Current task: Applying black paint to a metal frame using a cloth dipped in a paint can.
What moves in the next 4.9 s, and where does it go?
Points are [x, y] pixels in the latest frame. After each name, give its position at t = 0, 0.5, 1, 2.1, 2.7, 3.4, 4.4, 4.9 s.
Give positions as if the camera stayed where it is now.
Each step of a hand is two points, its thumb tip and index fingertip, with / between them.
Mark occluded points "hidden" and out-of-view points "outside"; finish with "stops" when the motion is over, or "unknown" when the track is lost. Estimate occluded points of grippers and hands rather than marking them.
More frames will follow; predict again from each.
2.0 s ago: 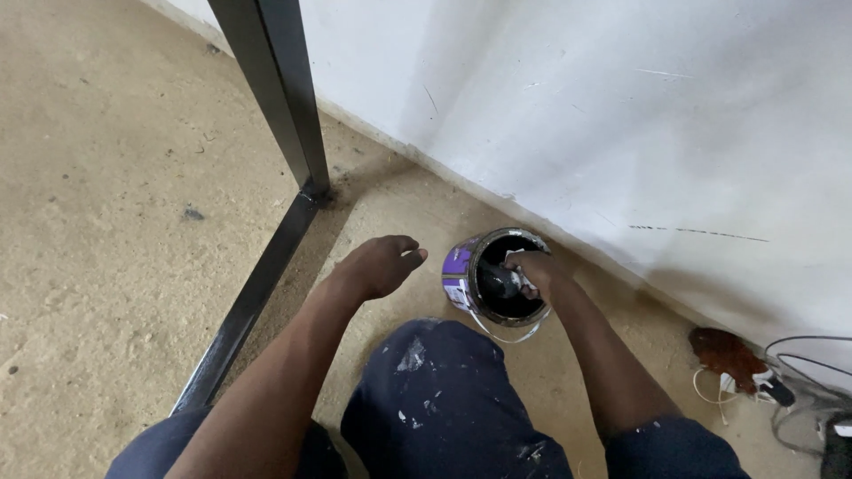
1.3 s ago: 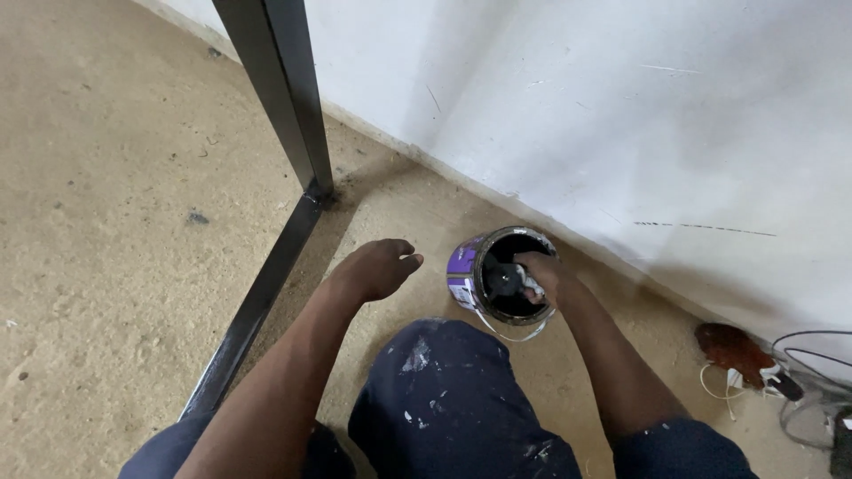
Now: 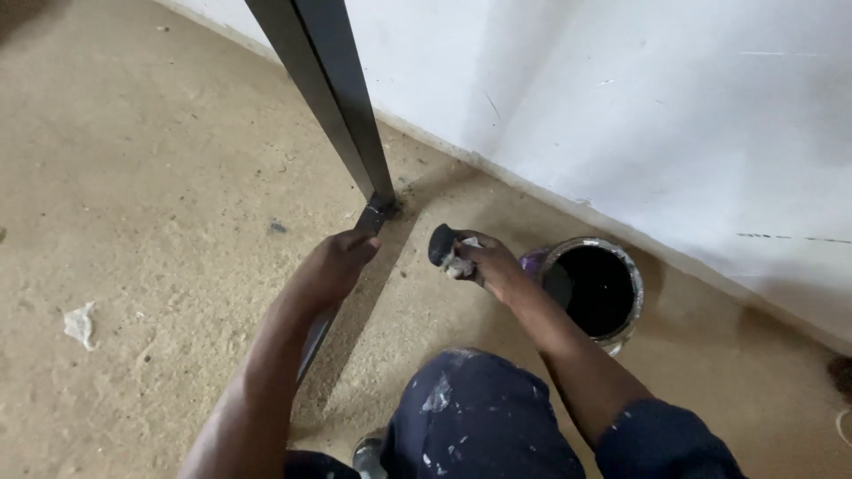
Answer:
white cloth soaked with black paint: [451, 251] [394, 234] [398, 225] [398, 211] [383, 113] [403, 233] hidden [356, 86]
left hand: [367, 244]/[378, 242] [334, 284]/[345, 279] [334, 278]/[347, 273] [293, 216]/[318, 207] [293, 223]/[310, 212] [279, 265]/[309, 253] [27, 80]/[114, 50] [49, 96]/[129, 66]
right hand: [458, 247]/[453, 236] [402, 236]/[397, 229] [404, 219]/[399, 215] [409, 203]/[402, 199] [384, 116]/[378, 104] [412, 219]/[407, 219] unknown

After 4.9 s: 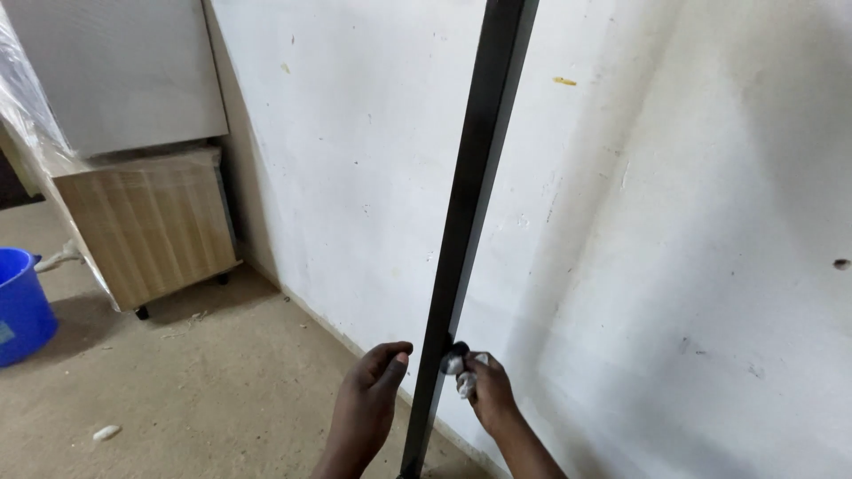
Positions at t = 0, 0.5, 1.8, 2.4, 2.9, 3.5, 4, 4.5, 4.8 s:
white cloth soaked with black paint: [461, 365] [536, 103] outside outside outside outside outside outside outside
left hand: [401, 358]/[411, 350] [417, 361]/[430, 355] [544, 477]/outside outside outside stops
right hand: [470, 354]/[463, 357] [549, 98]/[545, 95] outside outside outside outside outside outside outside

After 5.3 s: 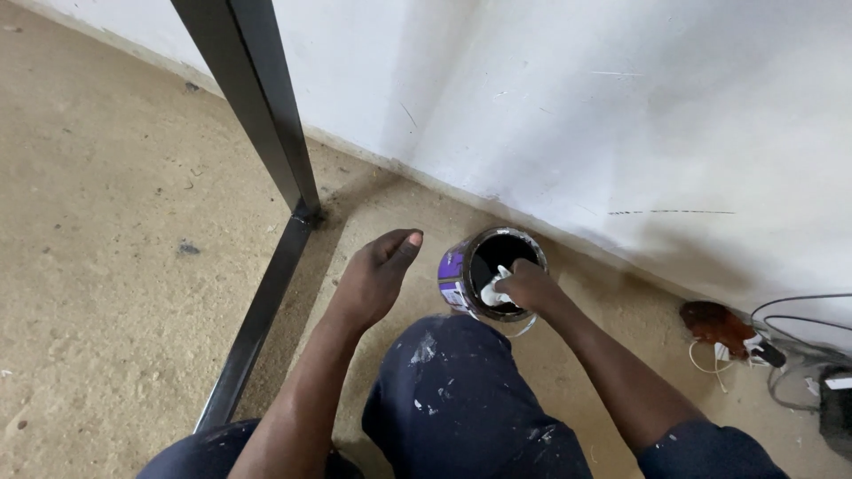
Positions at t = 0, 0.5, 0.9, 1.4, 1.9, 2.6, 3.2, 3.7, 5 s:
white cloth soaked with black paint: [494, 290] [494, 298] [503, 292] [510, 283] [507, 300] [501, 280] [508, 280] [489, 270] [498, 288]
right hand: [492, 286]/[514, 270] [495, 295]/[497, 290] [492, 293]/[499, 299] [504, 277]/[512, 263] [505, 287]/[503, 286] [507, 273]/[514, 263] [508, 263]/[513, 268] [492, 270]/[495, 268] [490, 279]/[495, 281]

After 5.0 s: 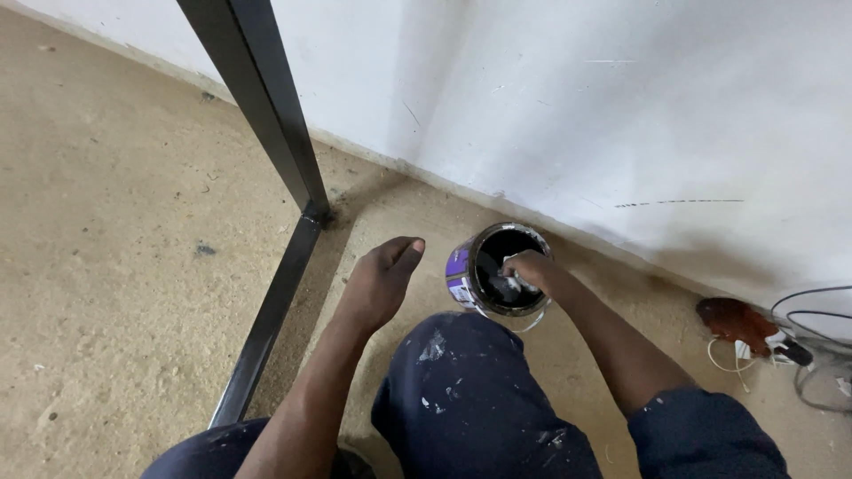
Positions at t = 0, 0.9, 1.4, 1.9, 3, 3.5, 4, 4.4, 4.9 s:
white cloth soaked with black paint: [509, 281] [494, 272] [464, 238] [238, 7] [325, 156] hidden hidden hidden hidden
left hand: [414, 240]/[419, 241] [399, 239]/[403, 247] [313, 246]/[336, 251] [104, 137]/[161, 131] [10, 55]/[68, 45] unknown
right hand: [500, 272]/[506, 274] [493, 278]/[499, 279] [461, 205]/[447, 210] outside [325, 141]/[327, 144] unknown

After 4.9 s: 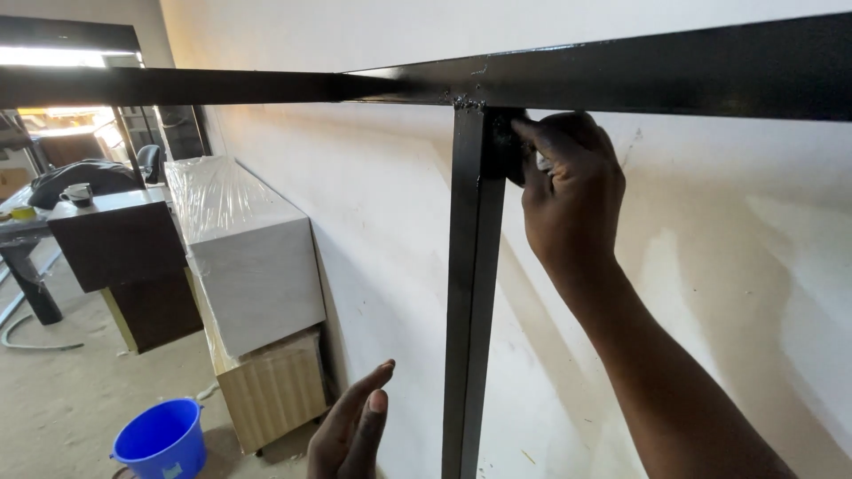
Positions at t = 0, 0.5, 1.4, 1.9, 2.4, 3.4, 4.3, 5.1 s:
white cloth soaked with black paint: [516, 149] [529, 176] [465, 207] [498, 371] [536, 191] [499, 392] [480, 469] outside
left hand: [376, 402]/[389, 379] [387, 411]/[401, 387] [356, 411]/[383, 387] [381, 452]/[401, 442] [409, 444]/[432, 430] outside/[415, 468] outside outside
right hand: [528, 155]/[514, 128] [536, 180]/[522, 167] [470, 184]/[482, 191] [518, 385]/[500, 354] [555, 200]/[531, 175] [493, 388]/[489, 378] [492, 478]/[475, 457] outside

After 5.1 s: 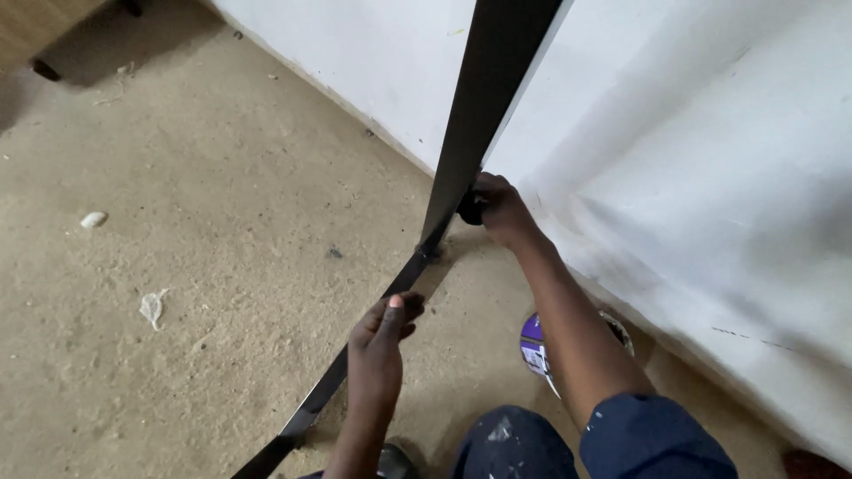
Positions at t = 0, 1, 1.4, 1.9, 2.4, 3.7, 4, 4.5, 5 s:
white cloth soaked with black paint: [473, 206] [525, 271] [622, 304] [631, 314] [598, 322] [595, 315] [587, 323] [589, 320] [599, 330]
left hand: [391, 300]/[419, 298] [468, 291]/[474, 294] [558, 284]/[553, 281] [562, 292]/[561, 290] [563, 292]/[559, 290] [556, 295]/[549, 288] [558, 295]/[551, 288] [556, 298]/[550, 292] [544, 295]/[541, 293]
right hand: [472, 205]/[460, 191] [534, 283]/[526, 250] [636, 295]/[629, 283] [636, 301]/[631, 300] [599, 305]/[599, 312] [593, 308]/[595, 301] [583, 322]/[581, 316] [587, 313]/[596, 301] [595, 321]/[600, 309]

